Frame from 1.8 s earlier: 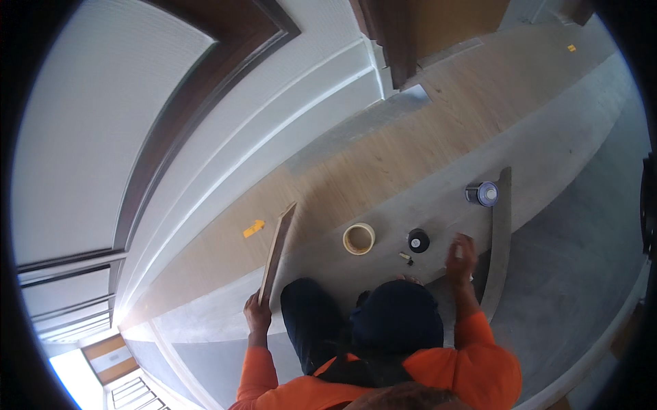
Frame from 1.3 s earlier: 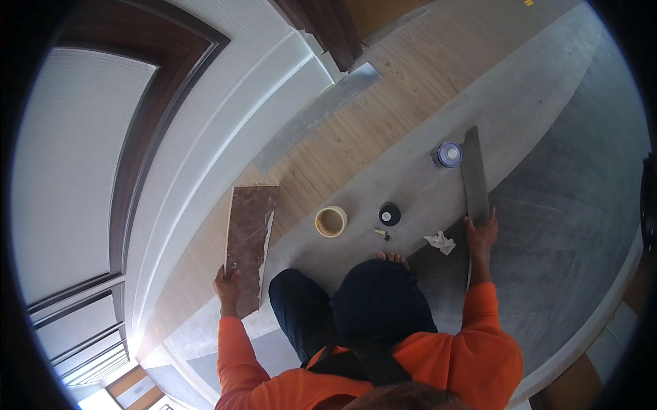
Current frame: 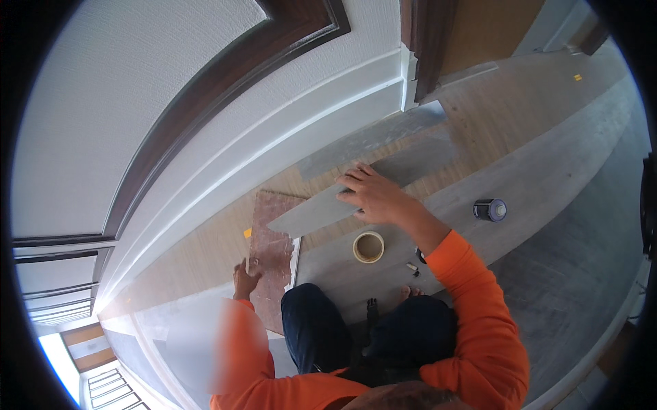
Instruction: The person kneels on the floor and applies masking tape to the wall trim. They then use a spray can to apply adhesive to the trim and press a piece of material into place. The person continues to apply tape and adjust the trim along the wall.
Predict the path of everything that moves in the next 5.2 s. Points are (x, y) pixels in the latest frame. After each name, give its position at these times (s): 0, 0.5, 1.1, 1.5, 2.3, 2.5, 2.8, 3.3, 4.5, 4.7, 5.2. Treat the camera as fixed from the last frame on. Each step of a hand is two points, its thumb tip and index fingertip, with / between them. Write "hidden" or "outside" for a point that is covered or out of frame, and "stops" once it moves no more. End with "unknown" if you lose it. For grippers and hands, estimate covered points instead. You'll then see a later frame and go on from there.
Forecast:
reddish-brown board: (274, 256) (317, 253) stops
grey vinyl strip with white-painted face: (364, 187) (328, 201) (330, 190) (383, 187) (373, 158) (379, 164) (329, 135) (357, 81) (356, 59) (356, 60) (354, 83)
short grey vinyl offcut: hidden hidden hidden (275, 249) (303, 243) (313, 241) (329, 237) stops
left hand: (259, 270)/(241, 255) (326, 214)/(320, 206) (317, 190)/(305, 198) (323, 173)/(313, 182) (359, 203)/(346, 168) (350, 188)/(347, 169) (323, 149)/(319, 133) (333, 101)/(334, 87) (334, 66)/(326, 57) (334, 69)/(323, 59) (342, 102)/(334, 100)
right hand: (358, 211)/(340, 196) (348, 218)/(335, 191) (342, 187)/(348, 183) (333, 179)/(337, 180) (378, 148)/(378, 143) (388, 154)/(390, 144) (474, 215)/(512, 219) (473, 206)/(508, 211) (473, 207)/(508, 212) (474, 206)/(510, 213) (472, 218)/(493, 207)

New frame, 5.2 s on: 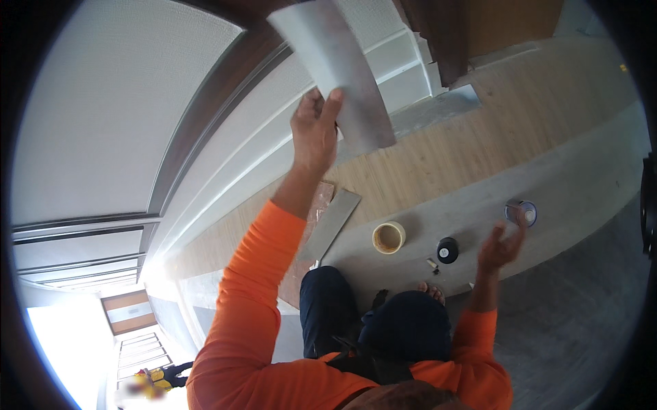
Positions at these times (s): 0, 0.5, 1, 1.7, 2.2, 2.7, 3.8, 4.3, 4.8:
grey vinyl strip with white-painted face: (339, 74) (367, 128) (370, 159) (374, 111) (347, 50) (349, 49) (354, 49) stops
spray can: (521, 213) (521, 213) (521, 213) (521, 213) (521, 213) (521, 213) (524, 214) (515, 212) (466, 183)
left hand: (336, 92)/(333, 90) (332, 140)/(314, 132) (312, 142)/(312, 125) (355, 137)/(364, 100) (346, 74)/(356, 44) (336, 63)/(364, 41) (342, 64)/(367, 37) (336, 65)/(363, 37) (342, 62)/(372, 38)
right hand: (493, 218)/(519, 208) (431, 165)/(424, 164) (440, 157)/(431, 160) (458, 102)/(424, 102) (505, 172)/(482, 160) (551, 236)/(547, 220) (509, 203)/(547, 216) (500, 205)/(536, 207) (477, 188)/(500, 144)

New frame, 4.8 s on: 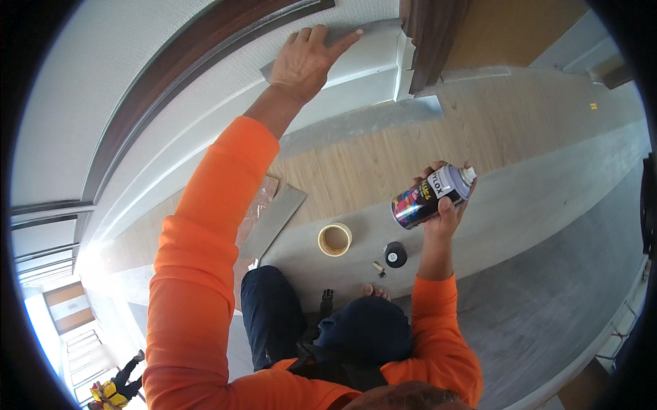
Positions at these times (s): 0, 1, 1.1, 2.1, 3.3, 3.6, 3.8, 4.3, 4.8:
spray can: (433, 196) (383, 172) (382, 162) (392, 104) (400, 103) (399, 103) (402, 101) (402, 112) (402, 153)
right hand: (444, 203)/(468, 161) (372, 166)/(405, 140) (370, 156)/(402, 133) (378, 104)/(401, 81) (385, 99)/(414, 80) (386, 101)/(413, 81) (387, 99)/(415, 79) (388, 109)/(413, 89) (387, 151)/(418, 132)

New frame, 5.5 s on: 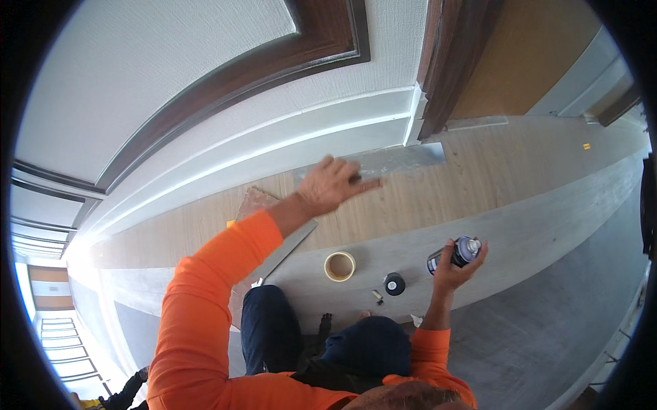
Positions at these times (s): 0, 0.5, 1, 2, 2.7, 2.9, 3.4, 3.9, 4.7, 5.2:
grey vinyl strip with white-painted face: (354, 177) (418, 234) (407, 262) (299, 253) (298, 263) (299, 263) (298, 265) (301, 263) (297, 264) (295, 263)
spray can: (454, 255) (474, 271) (468, 286) stops
crumpled white tissue: (417, 321) (417, 321) (417, 321) (429, 316) (423, 113) (409, 101) (414, 91) (437, 102) (413, 93) (460, 229)
left hand: (348, 183)/(383, 181) (410, 235)/(400, 198) (400, 263)/(393, 233) (289, 255)/(279, 242) (303, 271)/(288, 259) (304, 273)/(286, 260) (303, 274)/(284, 259) (302, 270)/(281, 258) (300, 270)/(278, 258) (298, 271)/(275, 259)
right hand: (451, 243)/(486, 242) (466, 265)/(499, 271) (467, 284)/(498, 291) (435, 315)/(443, 308) (442, 97)/(448, 95) (430, 88)/(436, 85) (430, 79)/(442, 79) (452, 89)/(458, 84) (427, 81)/(435, 76) (471, 219)/(473, 212)

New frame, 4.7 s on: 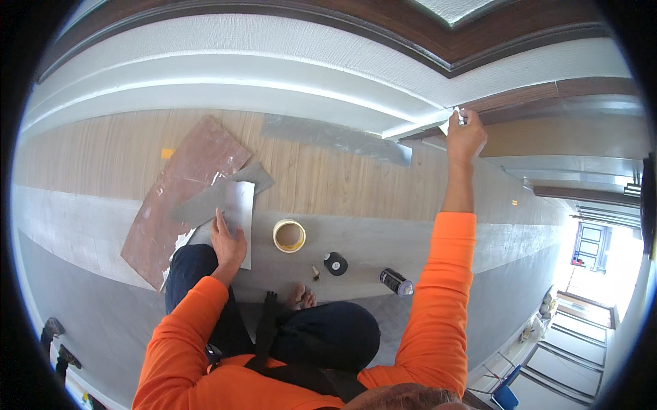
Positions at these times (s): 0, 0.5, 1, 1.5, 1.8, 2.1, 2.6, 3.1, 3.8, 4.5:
grey vinyl strip with white-painted face: (236, 220) (232, 219) (234, 220) (238, 220) (238, 218) (236, 215) (241, 209) (247, 220) (314, 249) (391, 253)
crumpled white tissue: (452, 121) (430, 241) (379, 271) (348, 301) (348, 308) hidden hidden hidden hidden (393, 290)
left hand: (238, 229)/(216, 209) (234, 228)/(210, 209) (226, 228)/(202, 203) (235, 232)/(210, 208) (242, 239)/(213, 214) (250, 243)/(219, 214) (250, 241)/(222, 211) (244, 238)/(223, 217) (294, 273)/(294, 261) (355, 275)/(351, 253)
right hand: (455, 112)/(462, 112) (432, 233)/(435, 228) (370, 269)/(379, 254) (348, 297)/(350, 290) (346, 307)/(351, 301) (338, 305)/(347, 298) (339, 310)/(342, 305) (339, 307)/(342, 304) (359, 305)/(360, 299) (377, 283)/(371, 274)

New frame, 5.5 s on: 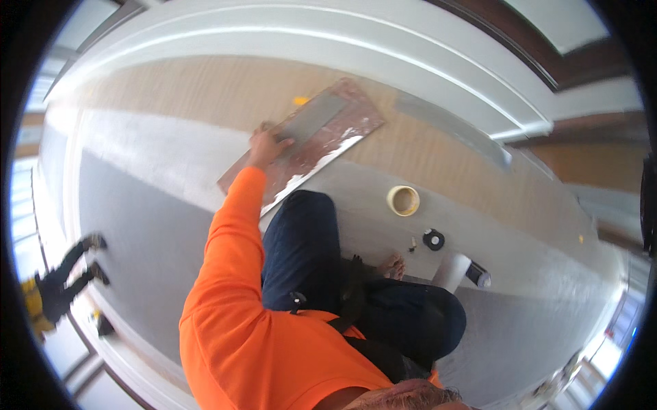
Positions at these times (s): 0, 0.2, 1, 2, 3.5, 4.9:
reddish-brown board: (303, 147) (311, 149) (315, 158) (324, 177) (340, 177) (352, 179)
grey vinyl strip with white-painted face: (449, 277) (447, 261) (312, 154) (308, 160) (315, 173) (299, 178)
short grey vinyl offcut: (306, 123) (313, 122) (326, 103) (326, 108) (352, 146) hidden
crumpled white tissue: (460, 282) (455, 284) (324, 172) (317, 166) (322, 189) (323, 169)
masking tape roll: (402, 200) (402, 200) (402, 200) (400, 201) (327, 197) (325, 182)
long paint-stained grey vinyl strip: (455, 127) (455, 127) (455, 127) (455, 127) (449, 112) (336, 139)
left hand: (288, 140)/(280, 126) (292, 144)/(280, 132) (291, 149)/(288, 150) (301, 161)/(300, 161) (314, 176)/(299, 175) (276, 107)/(263, 102)
right hand: (451, 302)/(453, 299) (450, 283)/(452, 277) (312, 173)/(316, 169) (404, 200)/(411, 189) (435, 129)/(444, 115) (324, 140)/(311, 135)

